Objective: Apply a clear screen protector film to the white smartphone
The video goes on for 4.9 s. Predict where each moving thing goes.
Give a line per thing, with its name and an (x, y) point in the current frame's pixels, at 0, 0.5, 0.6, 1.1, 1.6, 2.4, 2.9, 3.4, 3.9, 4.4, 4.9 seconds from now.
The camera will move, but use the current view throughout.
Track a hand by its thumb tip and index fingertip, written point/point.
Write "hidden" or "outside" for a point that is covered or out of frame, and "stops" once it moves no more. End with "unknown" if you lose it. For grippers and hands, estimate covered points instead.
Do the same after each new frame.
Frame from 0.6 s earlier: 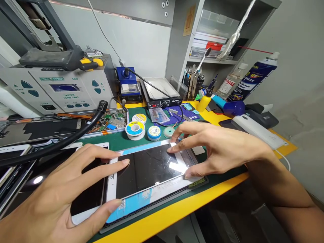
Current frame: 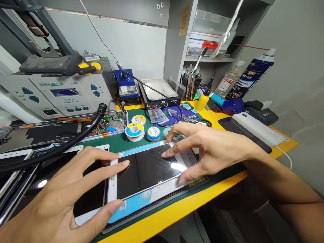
left hand: (109, 195)/(127, 166) (110, 195)/(126, 167) (111, 196)/(127, 167) (120, 193)/(134, 169) (134, 191)/(147, 166) (135, 191)/(146, 167) (132, 199)/(138, 156) (132, 200)/(137, 154) (133, 202)/(138, 160) (129, 196)/(141, 169) (128, 191)/(141, 166)
right hand: (184, 185)/(164, 157) (179, 183)/(164, 158) (179, 182)/(164, 159) (180, 183)/(164, 160) (181, 183)/(165, 159) (165, 192)/(146, 163) (166, 188)/(146, 164) (166, 184)/(143, 166) (167, 184)/(144, 164) (167, 187)/(146, 163) (173, 187)/(153, 159)

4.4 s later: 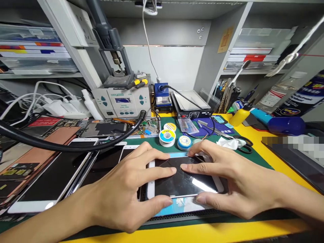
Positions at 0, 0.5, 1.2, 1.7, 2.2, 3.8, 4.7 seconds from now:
left hand: (164, 197)/(176, 174) (164, 191)/(177, 171) (164, 192)/(176, 171) (165, 195)/(175, 164) (157, 199)/(173, 162) (159, 204)/(173, 161) (157, 197)/(167, 168)
right hand: (202, 201)/(181, 169) (209, 203)/(187, 167) (209, 201)/(187, 167) (209, 200)/(187, 168) unknown

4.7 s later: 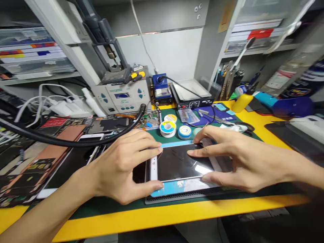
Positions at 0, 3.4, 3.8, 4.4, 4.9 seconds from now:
right hand: (206, 179)/(187, 154) (201, 181)/(188, 164) (206, 185)/(191, 162) (212, 182)/(193, 152) (211, 179)/(193, 153)

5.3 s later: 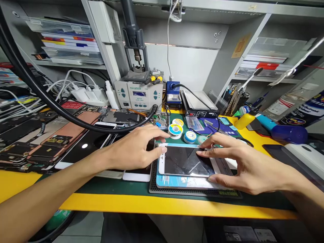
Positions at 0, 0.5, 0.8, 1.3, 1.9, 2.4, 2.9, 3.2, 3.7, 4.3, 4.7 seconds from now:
left hand: (167, 150)/(171, 141) (172, 154)/(166, 150) (172, 155)/(166, 149) (172, 155)/(166, 149) (169, 160)/(168, 142) (166, 171)/(174, 144) (167, 172)/(176, 144) (167, 173)/(176, 150) (166, 173)/(177, 155) (164, 168)/(180, 156) (163, 169)/(184, 155)
right hand: (211, 178)/(197, 157) (211, 179)/(196, 157) (211, 179)/(196, 157) (211, 179)/(196, 156) (211, 178)/(197, 156) (210, 178)/(196, 156) (210, 178)/(197, 156) (210, 178)/(196, 157) (213, 183)/(197, 155) (210, 158)/(198, 145) (208, 159)/(199, 149)

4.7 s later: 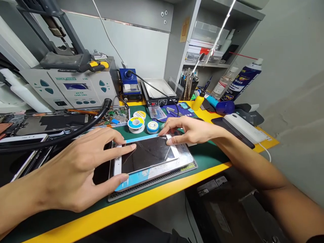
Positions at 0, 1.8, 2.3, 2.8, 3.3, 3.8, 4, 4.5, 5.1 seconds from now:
right hand: (167, 145)/(160, 137) (172, 167)/(156, 141) (172, 167)/(158, 142) (171, 162)/(159, 143) stops

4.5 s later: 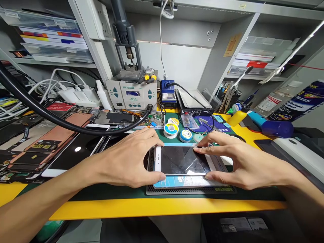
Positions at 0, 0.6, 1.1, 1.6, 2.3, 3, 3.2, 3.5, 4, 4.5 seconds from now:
left hand: (164, 177)/(163, 148) (164, 176)/(164, 150) (164, 177)/(163, 149) (164, 176)/(163, 148) (163, 175)/(162, 148) (163, 175)/(162, 148) (163, 174)/(162, 148) (163, 173)/(162, 147) (159, 168)/(159, 143) (156, 165)/(158, 142)
right hand: (208, 177)/(193, 152) (209, 177)/(194, 148) (209, 177)/(194, 146) (209, 175)/(195, 145) (210, 173)/(196, 145) (212, 171)/(196, 143) (212, 171)/(197, 143) (212, 171)/(198, 143) (211, 171)/(197, 141) (210, 169)/(197, 139)

